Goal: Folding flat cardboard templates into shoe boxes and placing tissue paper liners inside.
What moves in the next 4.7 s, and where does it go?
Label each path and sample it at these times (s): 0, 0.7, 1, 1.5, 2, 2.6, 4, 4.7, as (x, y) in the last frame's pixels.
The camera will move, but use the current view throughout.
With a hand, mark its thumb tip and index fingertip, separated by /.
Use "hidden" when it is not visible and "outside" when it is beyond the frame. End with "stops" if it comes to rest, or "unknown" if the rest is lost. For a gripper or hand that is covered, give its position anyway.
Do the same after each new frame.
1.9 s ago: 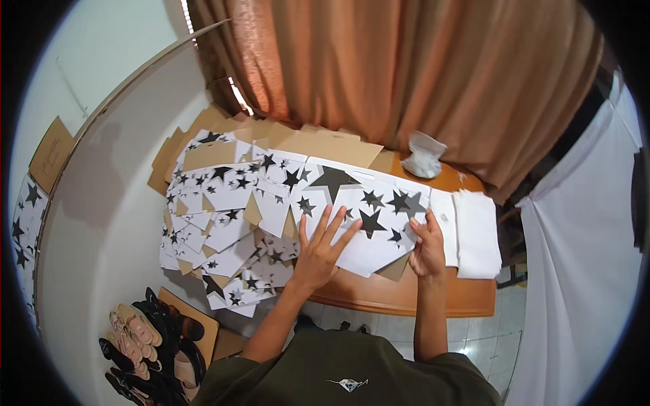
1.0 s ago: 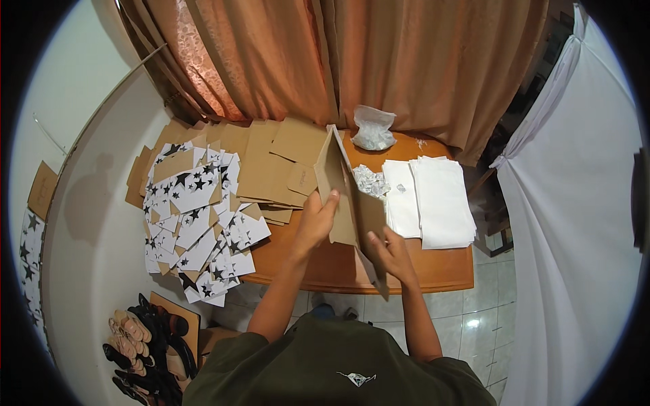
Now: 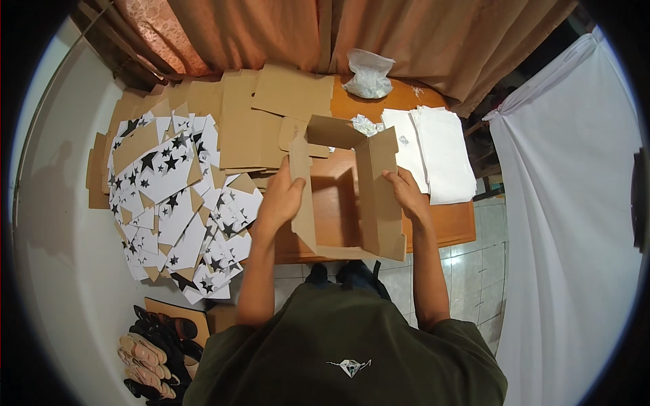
white cardboard shoe box with black stars: (345, 191) (371, 196) (380, 191) (383, 193) (386, 189) (382, 188) (379, 200) (375, 197)
left hand: (300, 178)/(293, 154) (342, 193)/(333, 176) (359, 188)/(352, 168) (377, 184)/(358, 168) (387, 191)/(365, 168) (370, 180)/(352, 162) (384, 205)/(361, 170) (373, 221)/(355, 184)
right hand: (383, 172)/(379, 173) (395, 181)/(395, 170) (402, 184)/(403, 170) (394, 191)/(399, 175) (393, 191)/(401, 174) (400, 195)/(396, 165) (380, 202)/(386, 170) (385, 199)/(392, 183)

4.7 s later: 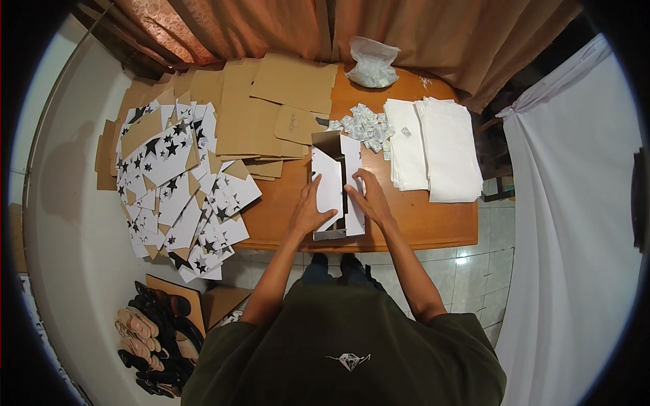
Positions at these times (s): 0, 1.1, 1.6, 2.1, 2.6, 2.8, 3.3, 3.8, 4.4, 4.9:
left hand: (334, 213)/(317, 174) (333, 230)/(321, 181) (335, 232)/(328, 184) (333, 226)/(327, 181) (332, 227)/(326, 181) (330, 226)/(326, 182) (331, 226)/(327, 182) (329, 212)/(311, 173) (330, 203)/(335, 181) (349, 220)/(346, 194)
right hand: (345, 190)/(357, 174) (342, 213)/(354, 179) (344, 214)/(349, 180) (344, 213)/(351, 179) (344, 207)/(356, 172) (340, 211)/(351, 173) (336, 208)/(350, 177) (337, 206)/(348, 173) (351, 203)/(362, 179) (372, 189)/(372, 166)

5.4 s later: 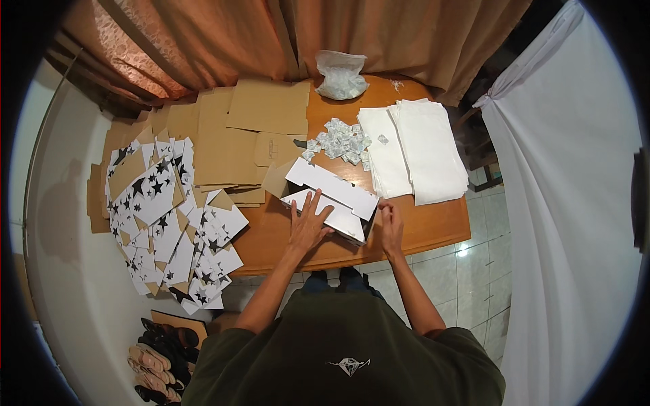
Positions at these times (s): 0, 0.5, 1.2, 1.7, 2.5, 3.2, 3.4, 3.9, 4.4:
white cardboard shoe box with black stars: (329, 201) (333, 196) (326, 194) (325, 199) (325, 202) (326, 208) (324, 213) stops
left hand: (329, 231)/(330, 209) (339, 207)/(337, 184) (338, 193)/(341, 182) (337, 202)/(339, 188) (337, 210)/(340, 192) (335, 221)/(329, 203) (337, 238)/(330, 207) (336, 241)/(328, 209) (332, 249)/(327, 210)
right hand: (375, 210)/(382, 201) (349, 235)/(354, 213) (348, 231)/(351, 214) (342, 238)/(347, 220) (346, 241)/(352, 227) (355, 239)/(359, 214) (353, 242)/(360, 213) (348, 247)/(358, 214) (346, 245)/(354, 214)

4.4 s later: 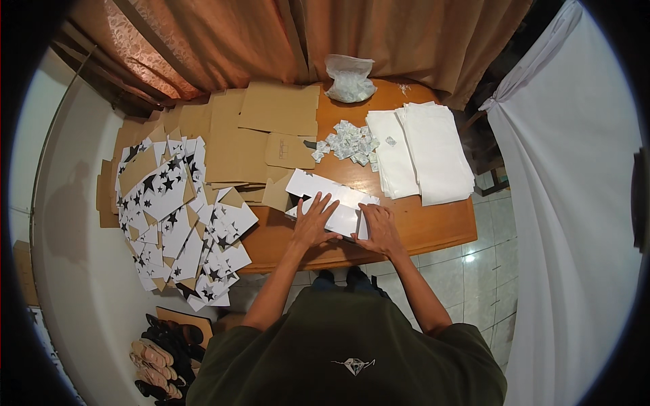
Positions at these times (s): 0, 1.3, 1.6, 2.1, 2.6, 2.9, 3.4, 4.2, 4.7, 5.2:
left hand: (340, 239)/(336, 202) (333, 241)/(328, 214) (335, 241)/(327, 215) (337, 237)/(336, 204) (344, 232)/(340, 195) (349, 228)/(341, 192) (348, 223)/(336, 192) (346, 221)/(344, 198) (357, 225)/(345, 195) (359, 227)/(346, 195)
right hand: (354, 235)/(362, 205) (345, 216)/(332, 191) (340, 210)/(332, 194) (343, 208)/(336, 191) (362, 232)/(359, 210) (372, 226)/(374, 209) (360, 223)/(364, 204) (354, 235)/(354, 214) (359, 230)/(359, 213) (358, 232)/(364, 206)

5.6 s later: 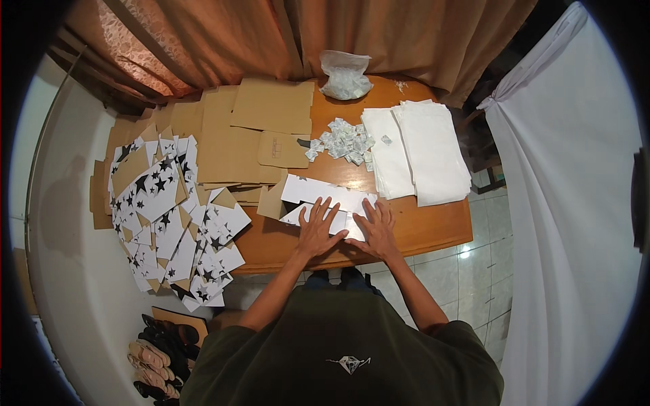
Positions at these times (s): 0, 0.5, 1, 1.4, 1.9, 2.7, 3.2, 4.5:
white cardboard shoe box with black stars: (327, 208) (321, 210) (317, 213) (318, 214) (319, 213) (323, 214) (319, 219) (313, 217)
left hand: (346, 235)/(336, 206) (265, 210)/(256, 200) (295, 236)/(287, 216) (298, 239)/(294, 214) (298, 239)/(300, 211) (301, 239)/(304, 208) (298, 243)/(298, 220) (306, 239)/(291, 217)
right hand: (347, 241)/(357, 216) (349, 240)/(354, 216) (348, 239)/(348, 220) (344, 240)/(345, 216) (345, 239)/(344, 214) (349, 241)/(346, 220) (331, 229)/(333, 215) (318, 218)/(316, 195)

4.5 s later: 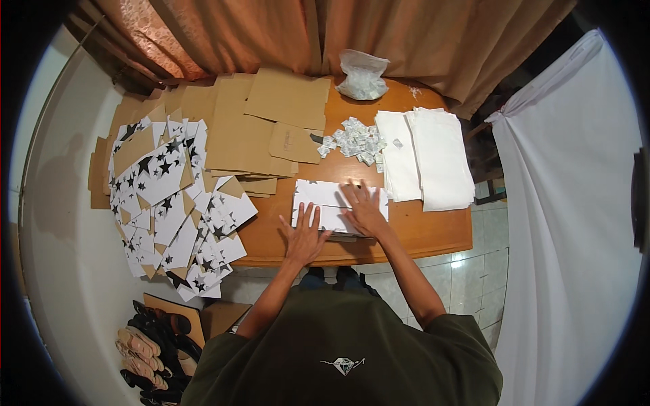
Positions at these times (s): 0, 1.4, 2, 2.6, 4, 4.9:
white cardboard shoe box with black stars: (339, 209) (363, 180) (345, 208) (350, 206) (368, 204) (361, 201)
left hand: (331, 231)/(316, 207) (315, 211)/(294, 192) (295, 230)/(289, 220) (321, 210)/(312, 204) (320, 201)/(315, 196) (318, 211)/(316, 199)
right hand: (345, 211)/(345, 187) (414, 211)/(424, 193) (390, 231)/(401, 215) (358, 228)/(384, 209) (411, 181)/(412, 173) (400, 209)/(401, 198)

